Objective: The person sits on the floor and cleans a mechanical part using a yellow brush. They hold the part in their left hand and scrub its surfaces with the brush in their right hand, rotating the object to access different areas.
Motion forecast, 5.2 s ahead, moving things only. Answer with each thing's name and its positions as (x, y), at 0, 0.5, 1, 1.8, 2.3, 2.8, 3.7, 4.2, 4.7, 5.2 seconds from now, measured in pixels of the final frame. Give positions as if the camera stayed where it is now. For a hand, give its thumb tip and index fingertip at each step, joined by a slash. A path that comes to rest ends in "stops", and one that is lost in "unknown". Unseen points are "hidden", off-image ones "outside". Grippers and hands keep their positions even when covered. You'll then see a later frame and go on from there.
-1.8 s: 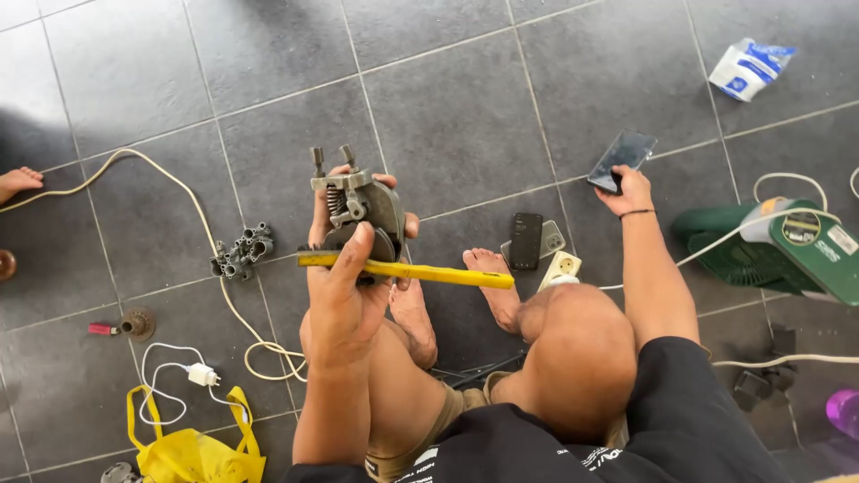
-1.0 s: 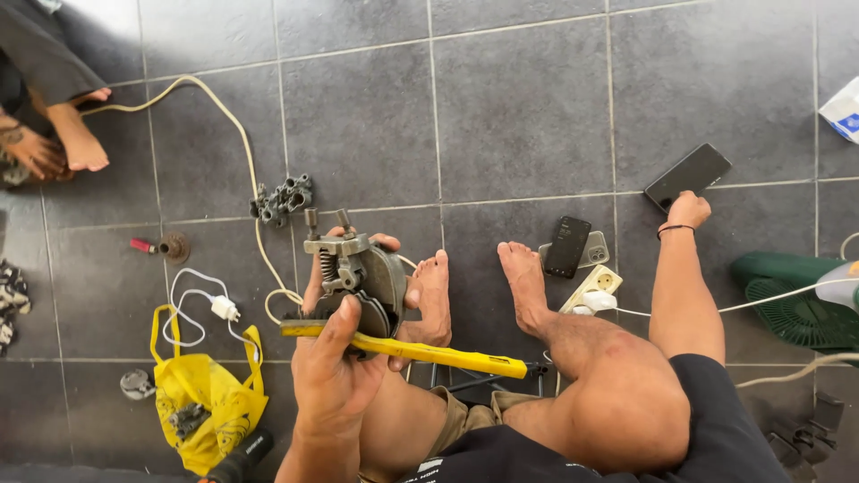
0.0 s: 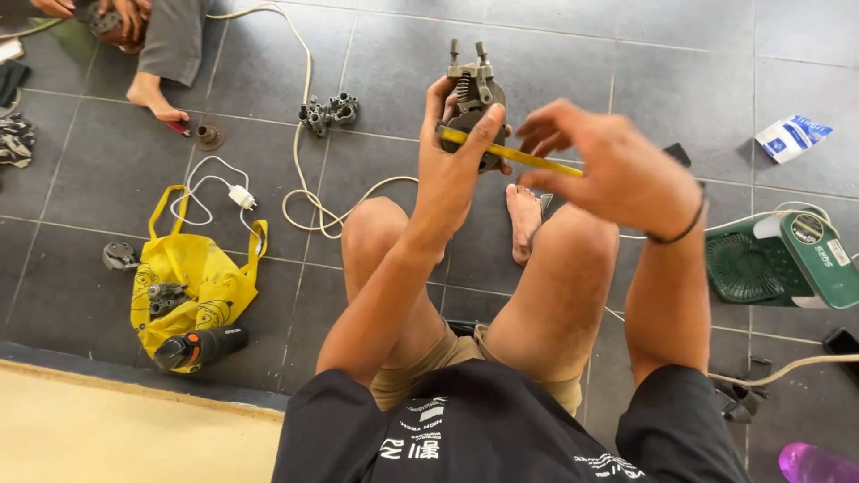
gray metal mechanical part with spring: (474, 110) (433, 130) (468, 56) (498, 17) (511, 27) (503, 39) (482, 43) (474, 45) (474, 47) (512, 54)
yellow brush: (513, 153) (538, 119) (526, 76) (544, 48) (559, 39) (573, 30) (537, 46) (531, 53) (512, 70) (580, 39)
left hand: (496, 109)/(469, 80) (397, 109)/(423, 92) (447, 33)/(460, 11) outside (509, 2)/outside (502, 10)/(510, 11) (479, 17)/(487, 14) (475, 19)/(485, 15) (470, 21)/(483, 21) (511, 23)/(522, 23)
right hand: (528, 173)/(526, 130) (530, 113)/(535, 124) (487, 74)/(530, 82) (507, 58)/(547, 47) (516, 56)/(562, 45) (521, 53)/(565, 41) (495, 71)/(535, 59) (492, 80)/(532, 66) (477, 85)/(515, 73) (527, 57)/(557, 58)

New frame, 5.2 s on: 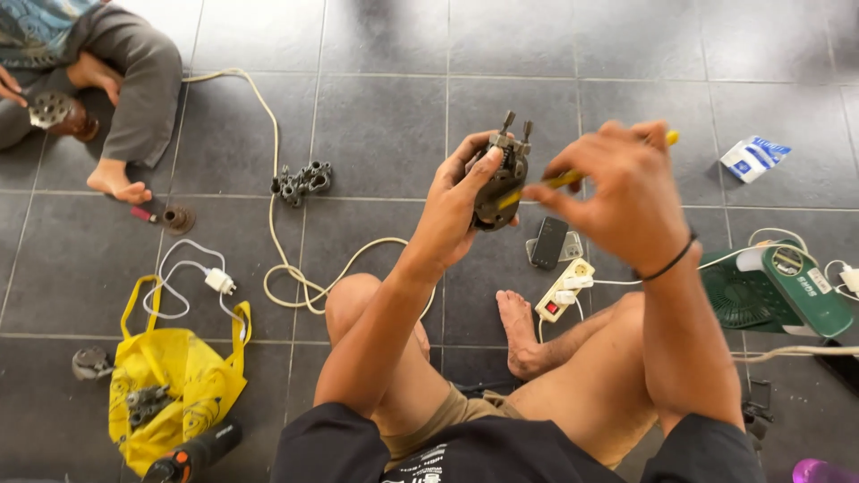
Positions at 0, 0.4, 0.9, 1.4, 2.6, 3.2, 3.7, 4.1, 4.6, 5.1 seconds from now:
gray metal mechanical part with spring: (501, 181) (530, 180) (517, 186) (508, 193) (509, 189) (531, 195) (519, 199) (492, 192) (481, 180) (451, 175)
yellow brush: (580, 173) (600, 183) (596, 187) (625, 172) (615, 180) (631, 190) (617, 189) (597, 176) (569, 157) (493, 180)
left hand: (498, 153)/(508, 142) (527, 156)/(537, 149) (516, 154)/(528, 152) (507, 165)/(527, 159) (507, 164)/(521, 159) (534, 168)/(545, 161) (519, 173)/(531, 166) (485, 164)/(504, 156) (470, 162)/(478, 130) (411, 161)/(435, 143)
right hand: (519, 195)/(552, 185) (546, 205)/(578, 197) (534, 207)/(575, 196) (555, 190)/(598, 186) (545, 188)/(597, 189) (559, 197)/(610, 197) (546, 202)/(593, 197) unknown

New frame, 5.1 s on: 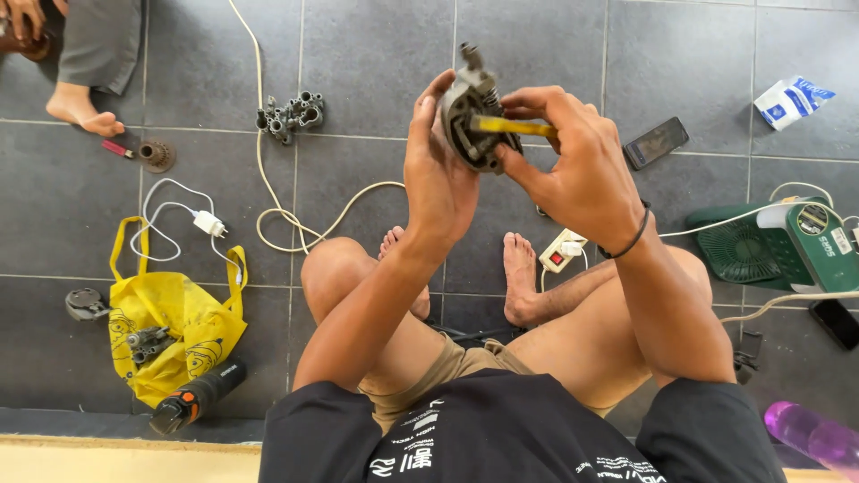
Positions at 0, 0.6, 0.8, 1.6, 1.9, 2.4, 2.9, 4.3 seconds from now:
gray metal mechanical part with spring: (474, 121) (491, 138) (481, 132) (508, 137) (522, 151) (508, 158) (496, 158) (517, 186)
yellow brush: (526, 129) (590, 108) (622, 130) (577, 195) (540, 213) (533, 230) (551, 236) (572, 153)
left hand: (425, 101)/(454, 77) (446, 102)/(500, 101) (449, 108)/(482, 101) (483, 124)/(522, 114) (508, 129)/(551, 127) (471, 143)/(551, 96) (458, 137)/(548, 75) (496, 136)/(539, 133)
right hand: (500, 148)/(503, 107) (537, 160)/(563, 102) (571, 136)/(582, 132) (501, 231)/(526, 159) (503, 229)/(522, 189) (485, 208)/(505, 199) (493, 221)/(503, 195) (527, 157)/(524, 129)

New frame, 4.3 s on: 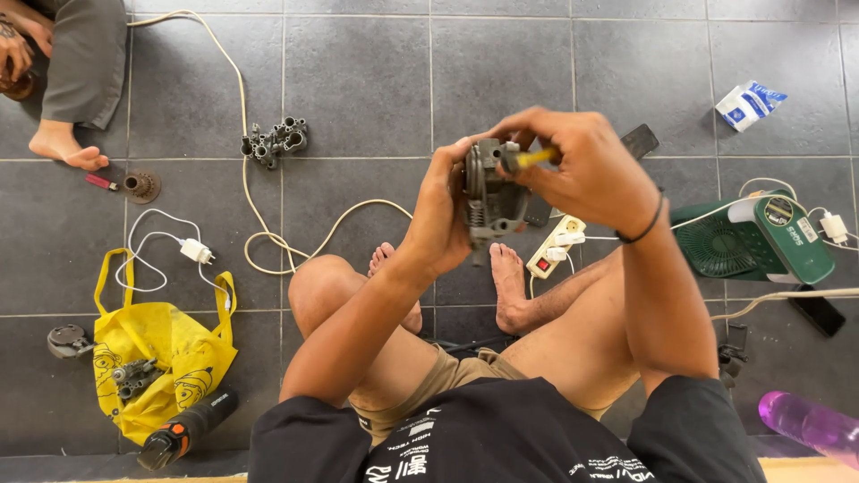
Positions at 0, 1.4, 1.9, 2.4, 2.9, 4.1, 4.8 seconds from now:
gray metal mechanical part with spring: (493, 190) (478, 162) (471, 167) (471, 170) (474, 171) (482, 172) (454, 269)
yellow brush: (540, 157) (603, 149) (590, 131) (559, 150) (567, 160) (519, 161) (507, 148)
left hand: (470, 145)/(509, 141) (450, 110)/(471, 111) (446, 113)/(467, 114) (449, 116)/(475, 120) (449, 116)/(477, 124) (459, 121)/(488, 125) (470, 256)/(462, 200)
right hand: (498, 162)/(495, 138) (547, 145)/(567, 157) (523, 120)/(542, 146) (483, 148)/(520, 178) (494, 155)/(525, 184) (514, 169)/(526, 160) (520, 135)/(600, 159)

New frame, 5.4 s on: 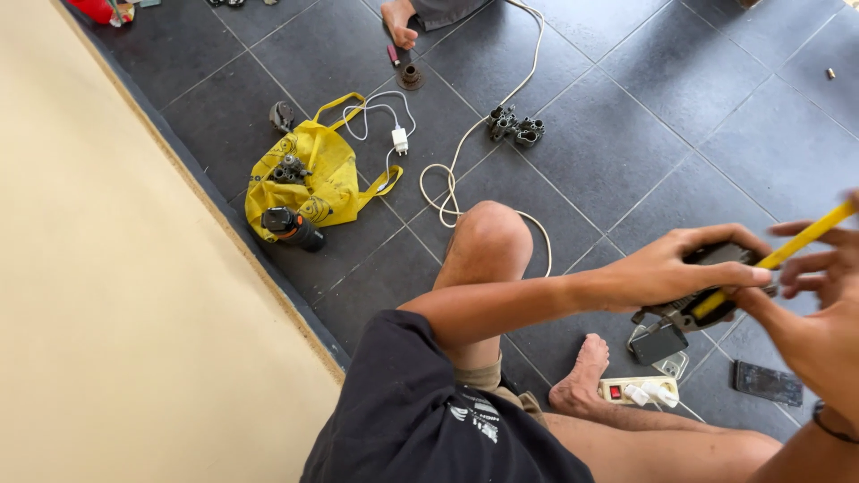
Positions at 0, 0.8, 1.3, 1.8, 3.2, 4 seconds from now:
gray metal mechanical part with spring: (709, 286) (689, 281) (705, 280) (705, 272) (711, 264) (721, 263)
yellow brush: (776, 259) (828, 317) (773, 339) (836, 362) (757, 367) (796, 366)
left hand: (767, 278)/(776, 269) (707, 234)/(726, 253) (717, 233)/(735, 252) (722, 231)/(735, 250) (721, 230)/(734, 244) (726, 231)/(739, 244)
right hand: (744, 282)/(817, 225) (769, 297)/(801, 304) (732, 324)/(754, 326) (791, 335)/(839, 361) (718, 342)/(762, 348) (733, 342)/(779, 359)

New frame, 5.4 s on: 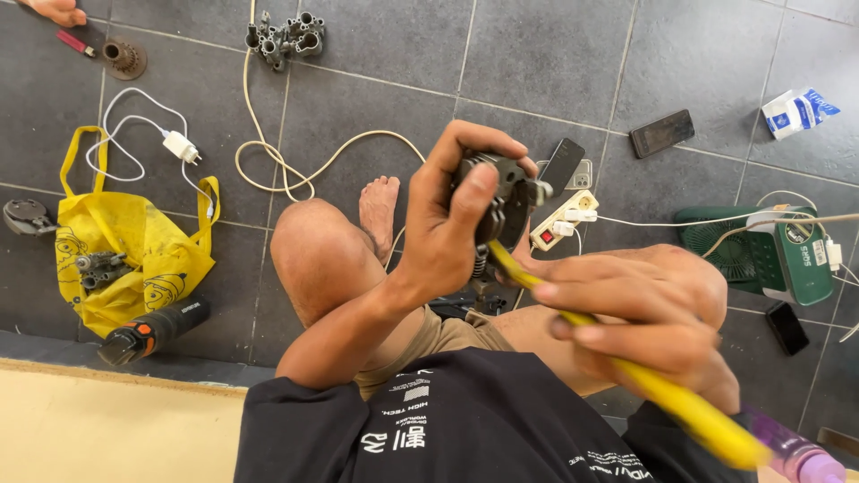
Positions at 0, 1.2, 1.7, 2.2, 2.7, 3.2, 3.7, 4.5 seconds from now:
yellow brush: (611, 352) (591, 367) (586, 338) (579, 345) (569, 320) (605, 371) (704, 315) (570, 304)
left hand: (487, 165)/(519, 156) (470, 201)/(507, 179) (460, 168)/(498, 151) (462, 158)/(496, 143) (470, 149)/(501, 140) (481, 157)/(513, 148) (454, 173)/(496, 161) (478, 155)/(505, 141)
right hand: (564, 334)/(583, 326) (557, 358)/(587, 356) (546, 316)/(572, 328) (546, 323)/(558, 319) (533, 310)/(553, 311) (597, 361)/(574, 337) (673, 325)/(654, 285) (530, 297)/(543, 284)

